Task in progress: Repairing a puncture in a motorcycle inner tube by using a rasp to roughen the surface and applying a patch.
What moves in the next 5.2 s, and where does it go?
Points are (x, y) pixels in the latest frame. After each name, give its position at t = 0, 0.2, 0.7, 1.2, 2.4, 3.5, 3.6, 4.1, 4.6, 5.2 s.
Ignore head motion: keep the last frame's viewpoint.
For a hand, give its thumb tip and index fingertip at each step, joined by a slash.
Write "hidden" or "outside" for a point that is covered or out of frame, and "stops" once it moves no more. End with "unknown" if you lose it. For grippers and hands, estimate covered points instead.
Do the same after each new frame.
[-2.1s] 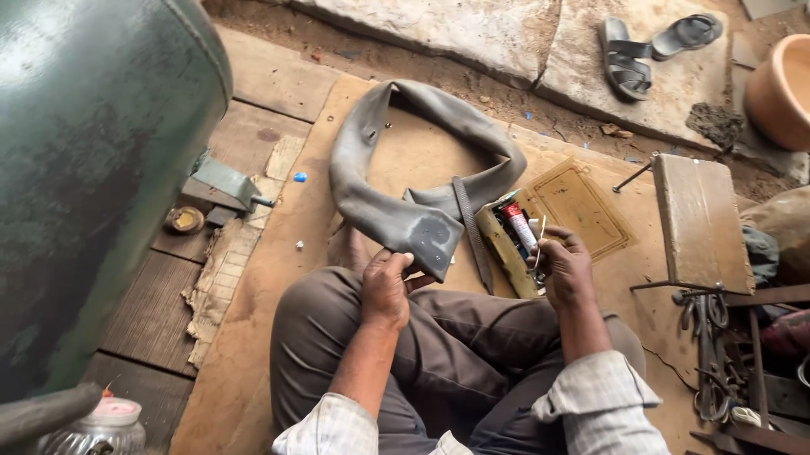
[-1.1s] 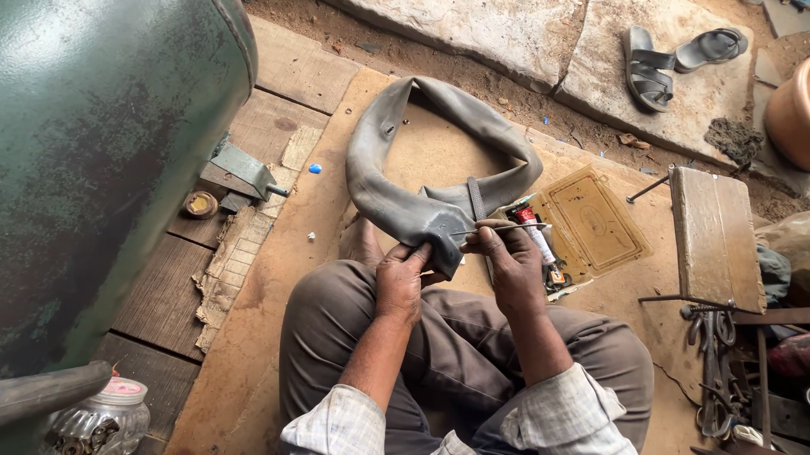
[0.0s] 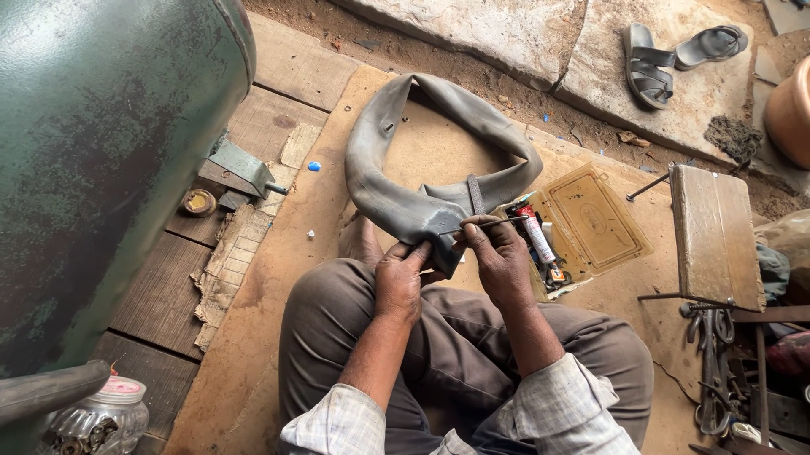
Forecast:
thin bent metal rod: (485, 225) (484, 225) (482, 224) (484, 226) (483, 228) (484, 239) (492, 237) (477, 241) (474, 243) (469, 246)
right hand: (472, 228)/(466, 224) (469, 228)/(464, 224) (465, 228)/(461, 224) (468, 228)/(462, 224) (471, 231)/(464, 227) (473, 238)/(464, 231) (476, 236)/(466, 227) (468, 242)/(456, 238) (465, 243)/(453, 239) (458, 246)/(447, 243)

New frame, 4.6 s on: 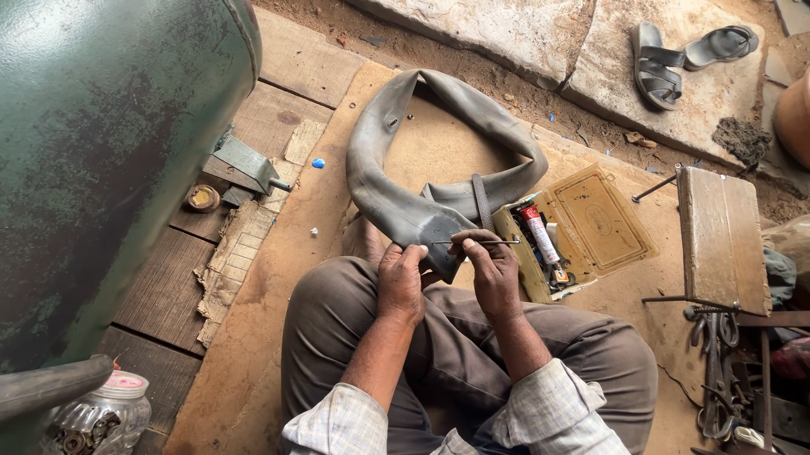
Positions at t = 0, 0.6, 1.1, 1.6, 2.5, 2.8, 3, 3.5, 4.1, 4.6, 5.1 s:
thin bent metal rod: (477, 243) (472, 245) (483, 245) (478, 244) (484, 241) (500, 232) (492, 232) (493, 234) (483, 235) (480, 238) (516, 244)
right hand: (468, 242)/(456, 238) (461, 245)/(450, 242) (472, 244)/(461, 239) (469, 244)/(459, 238) (476, 237)/(466, 228) (476, 219)/(480, 209) (462, 225)/(467, 214) (454, 246)/(459, 217) (445, 248)/(457, 218) (442, 248)/(458, 219) (500, 227)/(497, 208)

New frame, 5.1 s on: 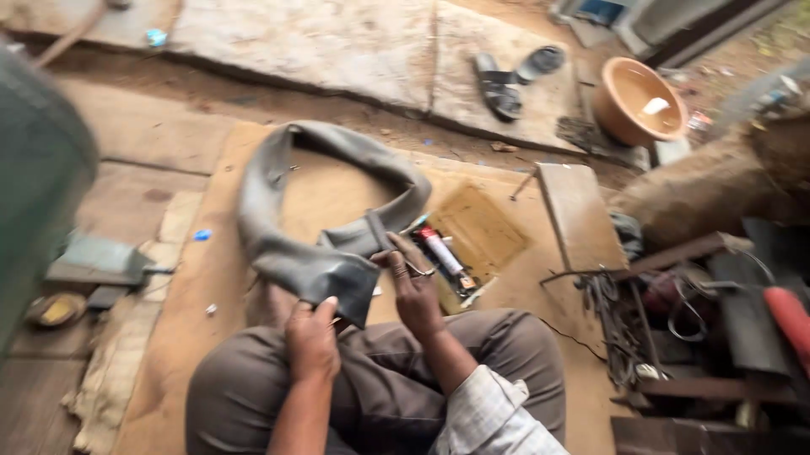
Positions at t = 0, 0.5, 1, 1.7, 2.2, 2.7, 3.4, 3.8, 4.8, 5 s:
thin bent metal rod: (411, 267) (404, 270) (398, 279) (398, 278) (389, 285) (390, 284) (390, 283) (394, 280) (384, 288) (387, 286)
right hand: (392, 255)/(387, 236) (402, 263)/(381, 261) (384, 282)/(373, 279) (383, 282)/(373, 280) (372, 287)/(363, 285) (374, 289)/(364, 286) (377, 286)/(366, 284) (380, 282)/(369, 280) (367, 290)/(359, 289) (371, 290)/(362, 287)

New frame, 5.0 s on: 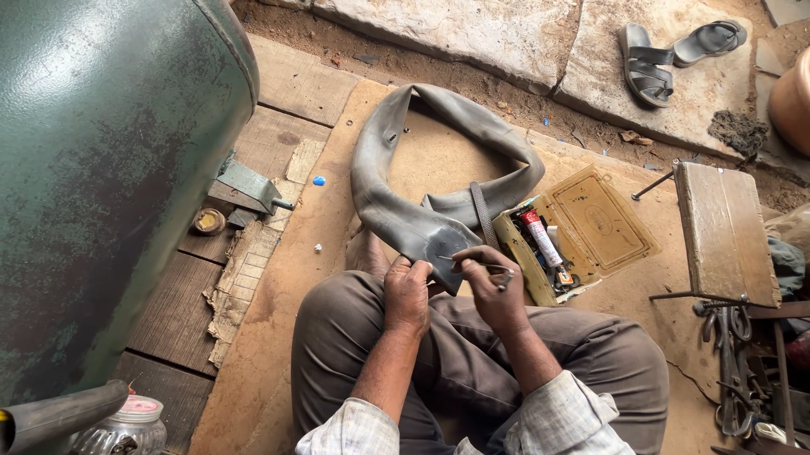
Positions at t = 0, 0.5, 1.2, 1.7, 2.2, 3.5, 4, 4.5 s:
grey rubber inner tube: (390, 221) (388, 221) (394, 224) (393, 216) (373, 201) (384, 218) (360, 200) hidden
thin bent metal rod: (478, 263) (477, 263) (528, 258) (546, 253) (491, 268) stops
left hand: (428, 264)/(434, 256) (429, 264)/(435, 256) (430, 264)/(430, 262) (426, 262)/(428, 252) (385, 263)/(385, 256) (404, 267)/(409, 257) (376, 267)/(377, 244) unknown
right hand: (465, 262)/(456, 258) (466, 260)/(456, 257) (519, 241)/(497, 249) (546, 253)/(549, 251) (550, 229)/(564, 206) (638, 299)/(638, 293) (693, 359)/(699, 354) (726, 329)/(762, 338)

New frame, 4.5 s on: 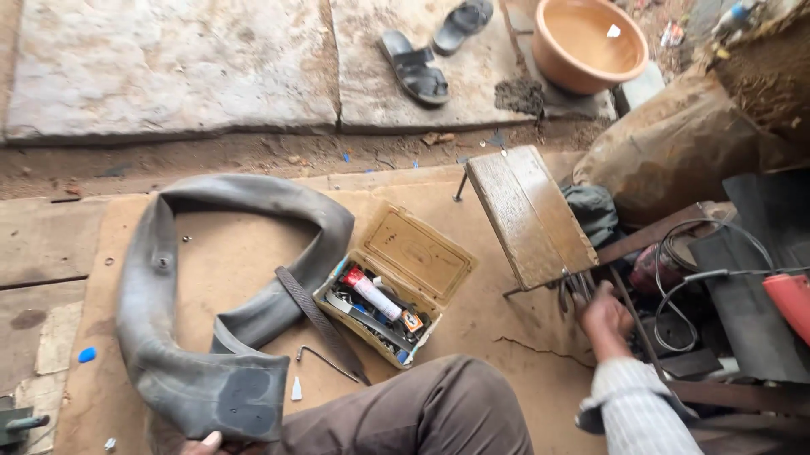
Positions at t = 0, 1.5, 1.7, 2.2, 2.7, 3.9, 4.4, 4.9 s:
grey rubber inner tube: hidden (164, 387) (161, 386) (154, 383) (159, 369) (155, 384) (155, 384) (139, 396)
thin bent metal rod: (327, 361) (327, 361) (327, 361) (327, 361) hidden (295, 351) (298, 344) (340, 320)
long straight metal tool: hidden (596, 261) (574, 309) hidden hidden hidden hidden hidden
right hand: (573, 298)/(602, 293) (576, 324)/(604, 323) (559, 323)/(594, 310) (340, 344)/(342, 334) (333, 348)/(337, 336) (285, 365)/(284, 356) (279, 365)/(278, 356) (330, 359)/(329, 349)

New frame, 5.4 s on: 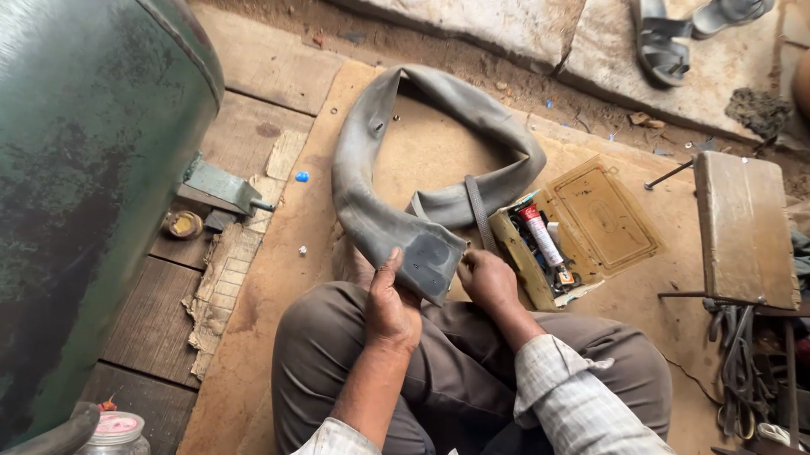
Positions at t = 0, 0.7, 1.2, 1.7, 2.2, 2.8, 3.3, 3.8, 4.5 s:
grey rubber inner tube: (371, 225) (382, 214) (383, 213) (382, 214) (372, 218) (370, 208) (366, 212) stops
small white tapered piece: (446, 278) (446, 278) (446, 278) (446, 278) (446, 278) (446, 278) (445, 274) (451, 259) (474, 234)
left hand: (395, 254)/(379, 227) (425, 251)/(416, 234) (394, 238)/(405, 228) (389, 240)/(402, 236) (385, 241)/(373, 220) (410, 273)/(407, 244) (409, 263)/(408, 246) (409, 261)/(410, 247) (405, 256)/(405, 244)
right hand: (461, 264)/(468, 260) (451, 233)/(442, 246) (449, 230)/(436, 241) (447, 230)/(435, 243) (465, 243)/(464, 247) (445, 285)/(464, 276) (445, 285)/(455, 277) (452, 268)/(460, 267) (478, 239)/(475, 229)

